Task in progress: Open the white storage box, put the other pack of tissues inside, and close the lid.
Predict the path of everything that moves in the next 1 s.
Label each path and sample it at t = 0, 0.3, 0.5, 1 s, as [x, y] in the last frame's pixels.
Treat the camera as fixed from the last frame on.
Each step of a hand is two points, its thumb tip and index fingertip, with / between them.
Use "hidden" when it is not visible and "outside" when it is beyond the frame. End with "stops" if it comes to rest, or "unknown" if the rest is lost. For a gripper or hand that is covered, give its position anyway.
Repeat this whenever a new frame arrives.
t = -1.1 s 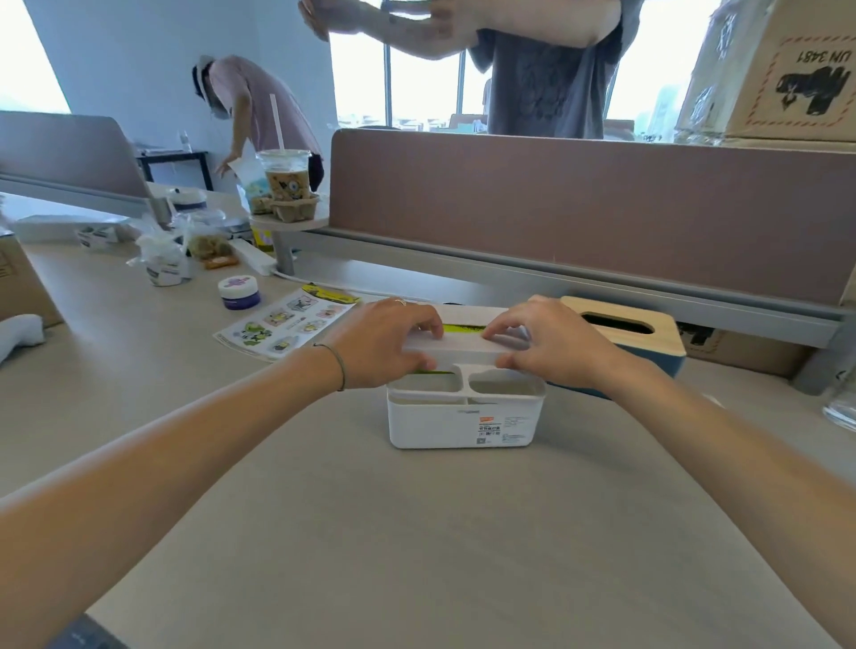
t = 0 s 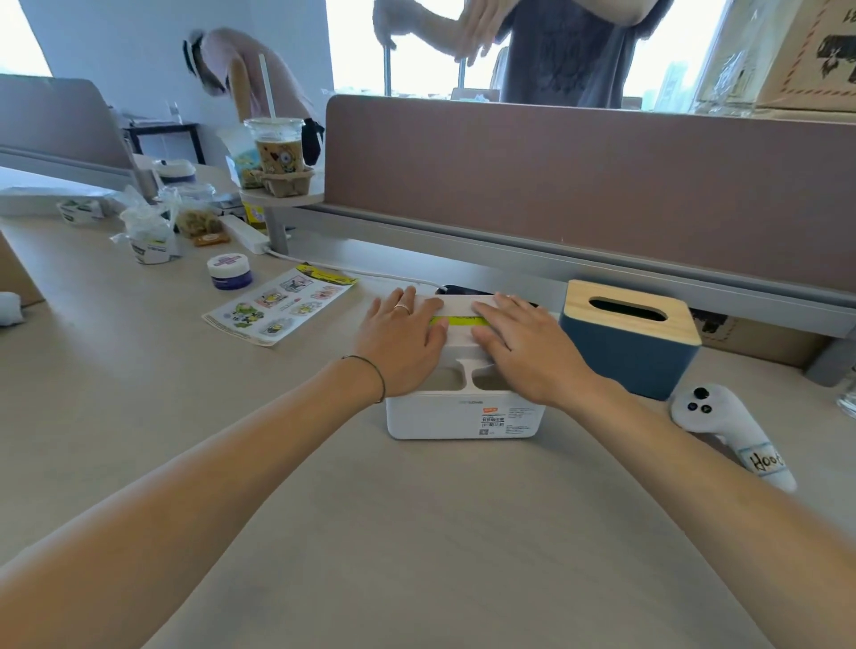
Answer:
left hand: [441, 318]/[437, 300] [440, 321]/[438, 300] [439, 324]/[440, 300] [421, 323]/[430, 310]
right hand: [478, 325]/[477, 301] [477, 324]/[474, 303] [478, 326]/[477, 306] [505, 334]/[513, 303]

